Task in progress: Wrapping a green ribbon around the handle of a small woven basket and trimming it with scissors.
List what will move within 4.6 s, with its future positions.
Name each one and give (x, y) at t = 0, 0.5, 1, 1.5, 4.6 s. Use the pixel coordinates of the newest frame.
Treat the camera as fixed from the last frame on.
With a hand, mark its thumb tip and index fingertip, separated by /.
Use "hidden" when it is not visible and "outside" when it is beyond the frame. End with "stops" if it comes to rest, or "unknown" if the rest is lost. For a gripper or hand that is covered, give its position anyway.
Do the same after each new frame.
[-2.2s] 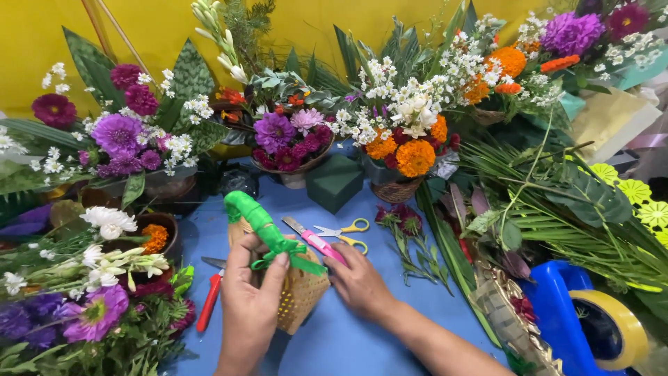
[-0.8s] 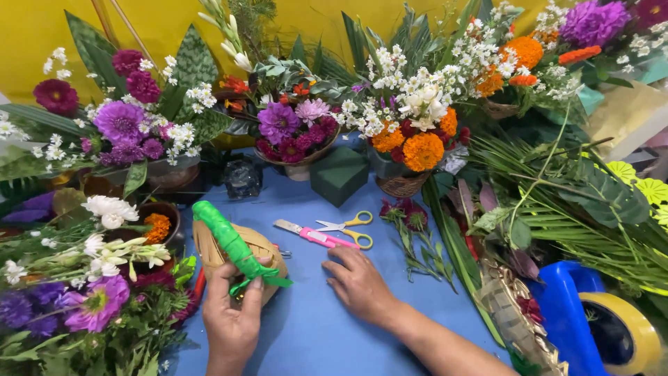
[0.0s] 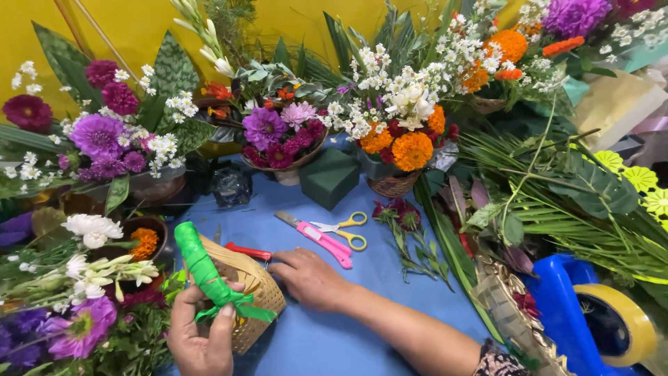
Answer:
small woven basket with green ribbon handle: (234, 290) (243, 283) (254, 275) (238, 275) (195, 267)
red-handled pruning shears: (238, 250) (188, 265) stops
left hand: (228, 304)/(222, 288) (246, 303)/(239, 286) (274, 304)/(268, 286) (244, 295)/(238, 280) (135, 262)/(105, 239)
right hand: (284, 279)/(270, 270) (281, 270)/(270, 254) (308, 276)/(294, 269) (306, 280)/(296, 272) outside

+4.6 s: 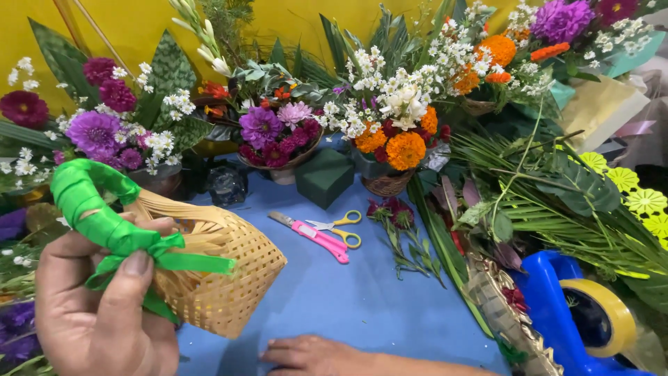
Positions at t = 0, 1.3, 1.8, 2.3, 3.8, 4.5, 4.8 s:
small woven basket with green ribbon handle: (198, 259) (221, 255) (212, 262) (207, 264) (313, 275) stops
left hand: (140, 253)/(110, 231) (196, 236)/(178, 215) (172, 244)/(155, 222) (164, 253)/(142, 230) (307, 229)/(310, 215) (313, 231)/(310, 217) (313, 229)/(309, 216)
right hand: outside/(270, 373) (295, 364)/(273, 335) (369, 375)/(358, 354) outside (310, 216)/(310, 215) (307, 222)/(307, 224) (307, 220)/(301, 212)

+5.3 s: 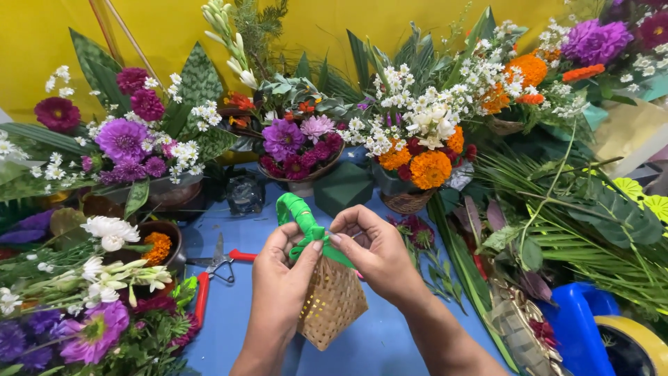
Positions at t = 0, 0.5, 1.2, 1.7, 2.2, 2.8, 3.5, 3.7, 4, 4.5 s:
left hand: (319, 241)/(314, 226) (310, 240)/(305, 227) (307, 236)/(300, 224) (310, 237)/(302, 217) (310, 238)/(305, 225) (334, 254)/(334, 229) (334, 259)/(333, 237) (335, 255)/(335, 235) (332, 254)/(328, 228) (318, 246)/(322, 222)
right hand: (333, 236)/(333, 231) (330, 240)/(330, 231) (324, 247)/(330, 245) (331, 234)/(329, 226) (325, 241)/(330, 232) (329, 251)/(323, 244) (332, 241)/(328, 246) (332, 240)/(328, 242) (344, 227)/(332, 225) (339, 227)/(333, 227)

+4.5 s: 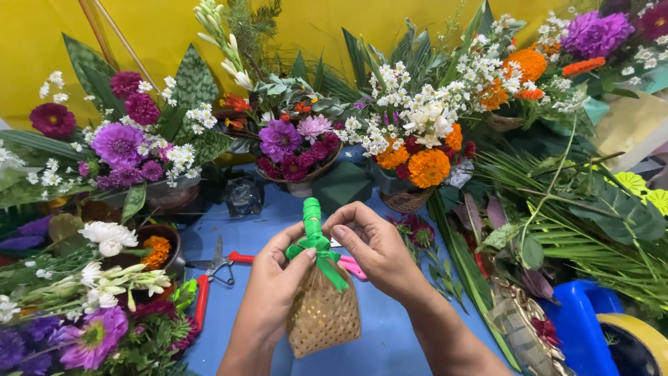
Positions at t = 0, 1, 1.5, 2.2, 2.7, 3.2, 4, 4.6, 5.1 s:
small woven basket with green ribbon handle: (322, 295) (328, 286) (333, 286) (337, 284) (336, 283) (329, 285) (331, 284) (325, 278) (310, 259)
left hand: (314, 249)/(317, 224) (314, 253)/(311, 215) (317, 250)/(315, 255) (322, 255)/(316, 265) (324, 252)/(313, 258) (307, 239)/(310, 223) (310, 239)/(306, 229) (308, 238)/(308, 227) (301, 237)/(300, 221)
right hand: (334, 229)/(328, 229) (319, 246)/(319, 229) (322, 233)/(319, 225) (324, 231)/(321, 225) (324, 228)/(321, 223) (325, 226)/(312, 222) (322, 229)/(326, 233) (316, 235)/(320, 230) (324, 228)/(322, 218)

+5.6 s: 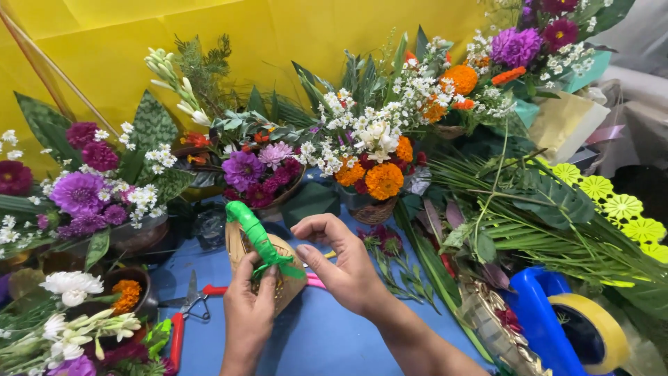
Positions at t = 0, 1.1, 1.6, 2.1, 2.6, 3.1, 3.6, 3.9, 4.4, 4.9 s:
small woven basket with green ribbon handle: (265, 263) (243, 298) (235, 306) stops
dark magenta flower sprigs: (394, 259) (394, 259) (376, 238) (360, 259) (360, 274) stops
long narrow green leaves: (436, 277) (436, 277) (436, 277) (436, 277) (439, 275) (437, 273) (409, 243) (389, 283) stops
left hand: (273, 268)/(271, 253) (245, 328)/(237, 312) (234, 331)/(228, 312) (233, 331)/(229, 315) (231, 332)/(222, 314) (227, 334)/(216, 317) stops
right hand: (301, 247)/(298, 233) (486, 288)/(491, 267) (367, 274)/(372, 256) (345, 300)/(341, 274) (394, 262)/(403, 241) (385, 269)/(387, 251) (398, 271)/(425, 244) (385, 272)/(397, 255) (434, 277)/(418, 258) (418, 280)/(408, 262)

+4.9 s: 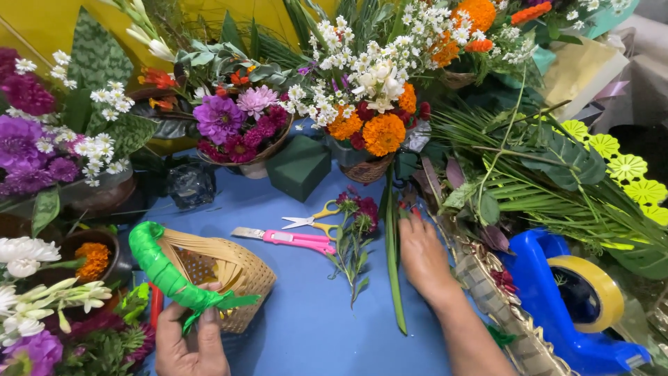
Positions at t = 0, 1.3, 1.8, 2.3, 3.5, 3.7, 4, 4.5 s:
red-handled cutters with dark blades: (415, 213) (415, 213) (415, 213) (415, 213) (415, 213) (408, 212) (396, 210) (409, 238)
right hand: (414, 242)/(404, 223) (401, 187)/(399, 180) (401, 180)/(401, 182) (402, 191)/(403, 184) (411, 202)/(407, 192) (416, 209)/(411, 200) (418, 216)/(413, 213) (451, 223)/(458, 225)

